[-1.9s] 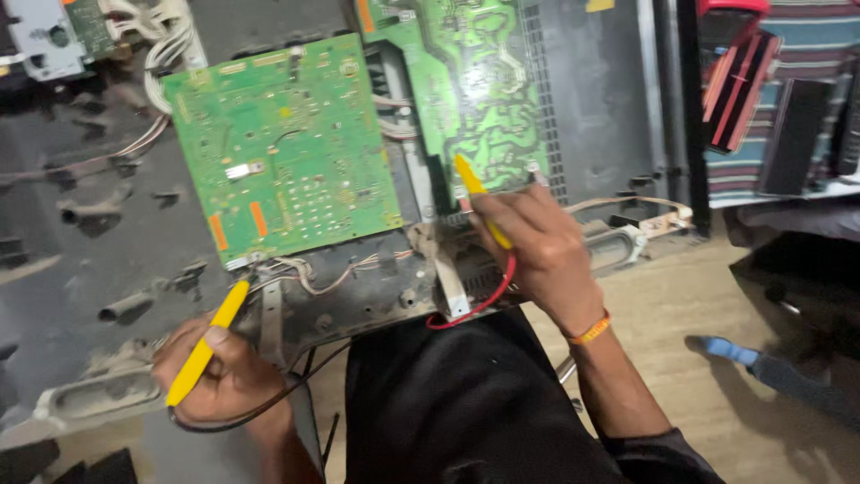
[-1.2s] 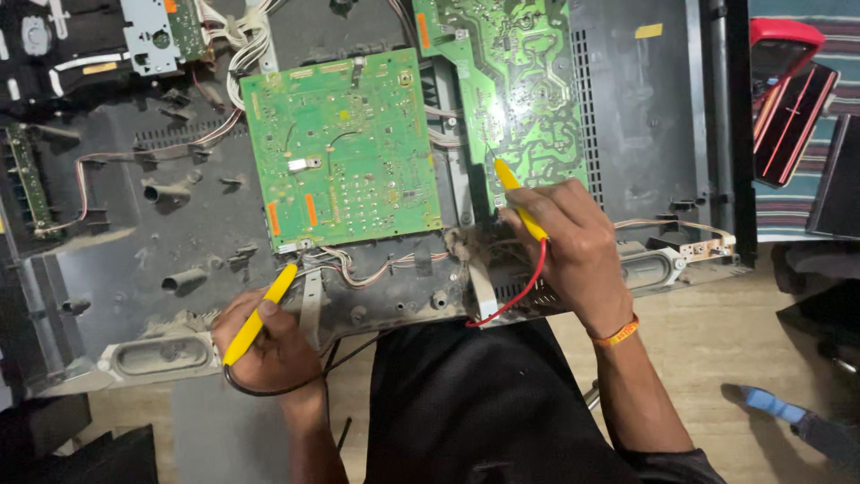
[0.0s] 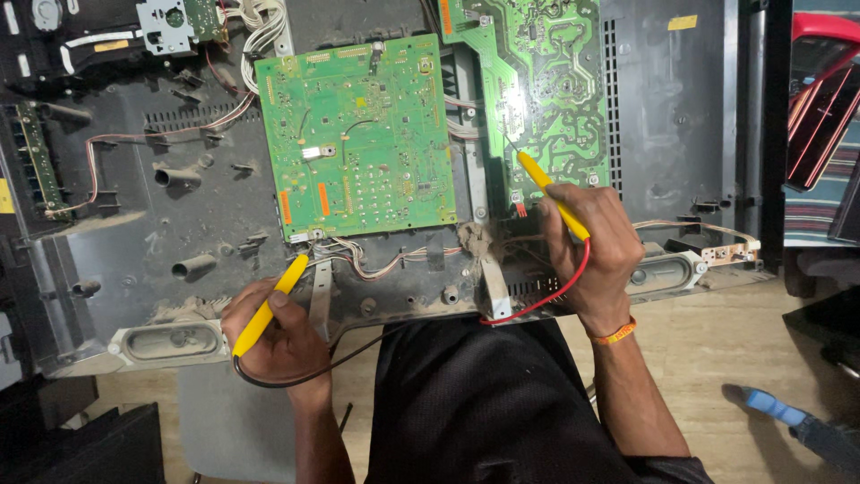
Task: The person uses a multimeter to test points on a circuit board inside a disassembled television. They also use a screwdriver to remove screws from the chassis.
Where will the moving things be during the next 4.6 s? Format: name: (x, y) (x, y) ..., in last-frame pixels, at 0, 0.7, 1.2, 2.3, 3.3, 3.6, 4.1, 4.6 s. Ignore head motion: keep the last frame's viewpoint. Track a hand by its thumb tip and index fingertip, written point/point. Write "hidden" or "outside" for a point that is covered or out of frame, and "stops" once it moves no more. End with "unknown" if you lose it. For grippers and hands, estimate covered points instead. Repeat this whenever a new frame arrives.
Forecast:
yellow test probe with red lead: (552, 195) (555, 193) (543, 193) (541, 191) (539, 191) (549, 202) (682, 242) outside
yellow test probe with black lead: (271, 305) (260, 311) (250, 314) (249, 313) (249, 314) (244, 314) (247, 305) (530, 331)
left hand: (276, 291)/(267, 293) (273, 300)/(277, 297) (257, 301)/(246, 302) (255, 299)/(243, 301) (253, 302)/(243, 302) (259, 299)/(265, 296) (260, 290)/(252, 289) (491, 285)/(476, 280)
right hand: (546, 199)/(553, 190) (552, 196)/(561, 184) (535, 196)/(544, 185) (533, 194)/(541, 185) (532, 191)/(539, 182) (544, 207)/(550, 200) (672, 248)/(689, 234) outside

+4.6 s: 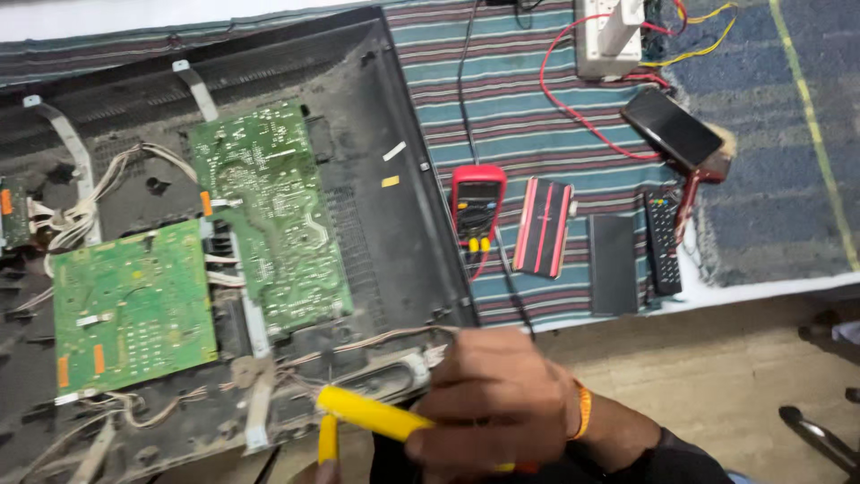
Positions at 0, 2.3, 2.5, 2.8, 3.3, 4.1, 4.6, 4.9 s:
yellow test probe with red lead: (403, 426) outside (458, 468) (438, 419) outside (211, 461) (196, 463) (195, 452)
yellow test probe with black lead: (327, 454) outside (430, 471) (424, 421) outside (16, 474) (26, 466) (23, 468)
left hand: (282, 413)/(271, 409) (421, 453)/(388, 458) (455, 431)/(398, 419) (437, 425)/(403, 379) outside/(186, 479) (24, 460)/(10, 462) (34, 455)/(22, 454) (30, 458)/(20, 456)

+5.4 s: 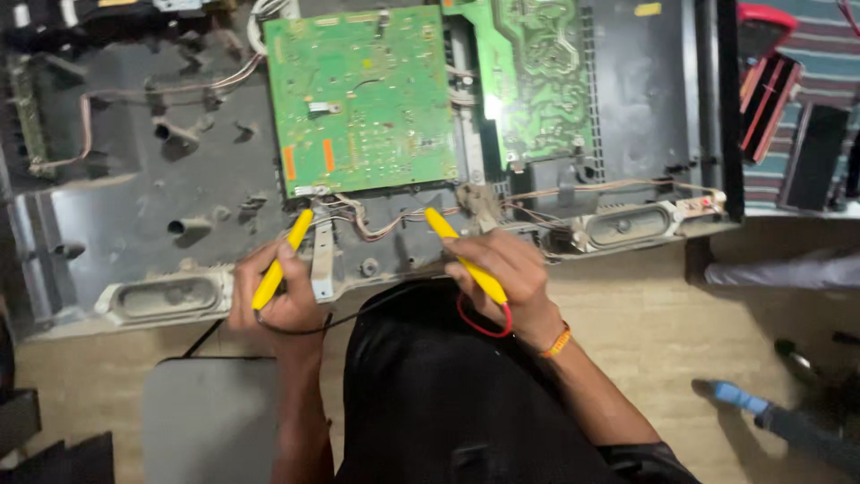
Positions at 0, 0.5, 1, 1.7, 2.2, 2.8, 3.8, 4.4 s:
yellow test probe with red lead: (465, 255) (464, 256) (467, 255) (464, 258) (463, 259) (462, 261) (721, 195) (725, 183)
yellow test probe with black lead: (282, 259) (272, 264) (267, 263) (257, 260) (257, 259) (256, 261) (256, 265) (244, 269)
left hand: (284, 248)/(280, 249) (275, 253)/(271, 262) (274, 252)/(267, 264) (260, 248)/(255, 264) (262, 249)/(256, 259) (260, 247)/(254, 261) (267, 254)/(253, 275) (254, 254)/(240, 276)
right hand: (448, 264)/(453, 246) (446, 266)/(452, 245) (448, 263)/(456, 245) (449, 265)/(457, 248) (446, 268)/(456, 250) (443, 268)/(455, 249) (766, 211)/(695, 204) (763, 199)/(697, 191)

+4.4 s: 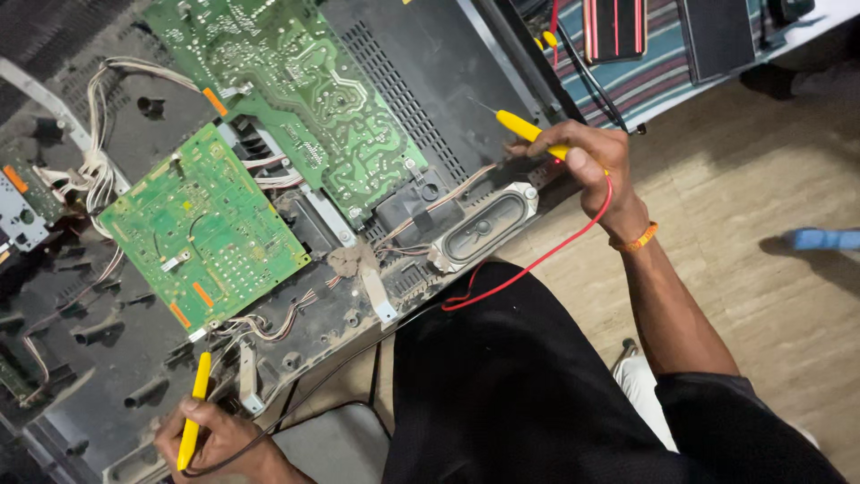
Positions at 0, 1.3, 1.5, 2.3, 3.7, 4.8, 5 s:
yellow test probe with red lead: (544, 140) (345, 285) (337, 279) (315, 303) (312, 253) (284, 207) (287, 205)
yellow test probe with black lead: (193, 410) (217, 379) (212, 381) (214, 392) stops
left hand: (190, 399)/(199, 412) (215, 370)/(209, 376) (209, 369)/(202, 374) (212, 382)/(208, 386) stops
right hand: (573, 149)/(536, 150) (343, 292)/(339, 275) (335, 286)/(333, 270) (316, 311)/(308, 298) (312, 257)/(306, 243) (291, 214)/(283, 202) (294, 212)/(286, 200)

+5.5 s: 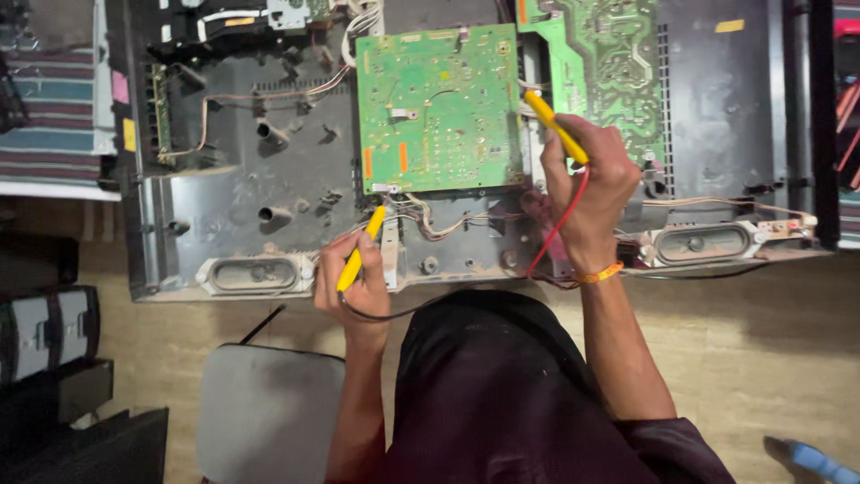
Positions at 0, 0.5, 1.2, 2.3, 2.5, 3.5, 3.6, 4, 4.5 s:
right hand: (553, 134)/(563, 117) (551, 133)/(559, 117) (551, 134)/(559, 115) (553, 129)/(561, 115) (555, 131)/(563, 115) (558, 135)/(563, 120) (557, 136)/(564, 122) (558, 144)/(563, 128) (556, 152)/(564, 134)

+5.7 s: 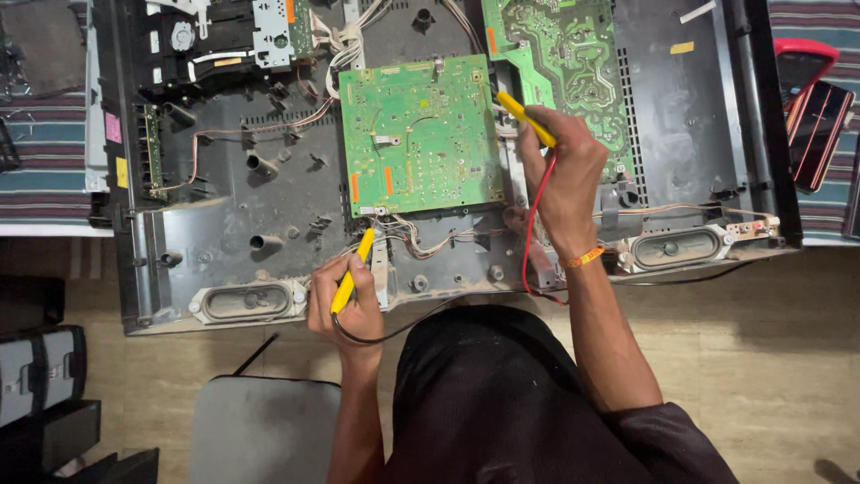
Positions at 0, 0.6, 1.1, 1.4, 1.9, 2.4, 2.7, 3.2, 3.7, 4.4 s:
yellow test probe with red lead: (527, 120) (523, 123) (522, 125) (522, 124) (523, 130) (521, 131) (521, 133) (523, 134) (523, 139) (525, 144)
right hand: (526, 125)/(531, 107) (522, 127)/(527, 110) (520, 131)/(525, 113) (519, 132)/(523, 114) (520, 137)/(523, 119) (517, 139)/(522, 121) (516, 142)/(522, 123) (520, 141)/(525, 124) (521, 146)/(526, 128) (523, 152)/(527, 133)

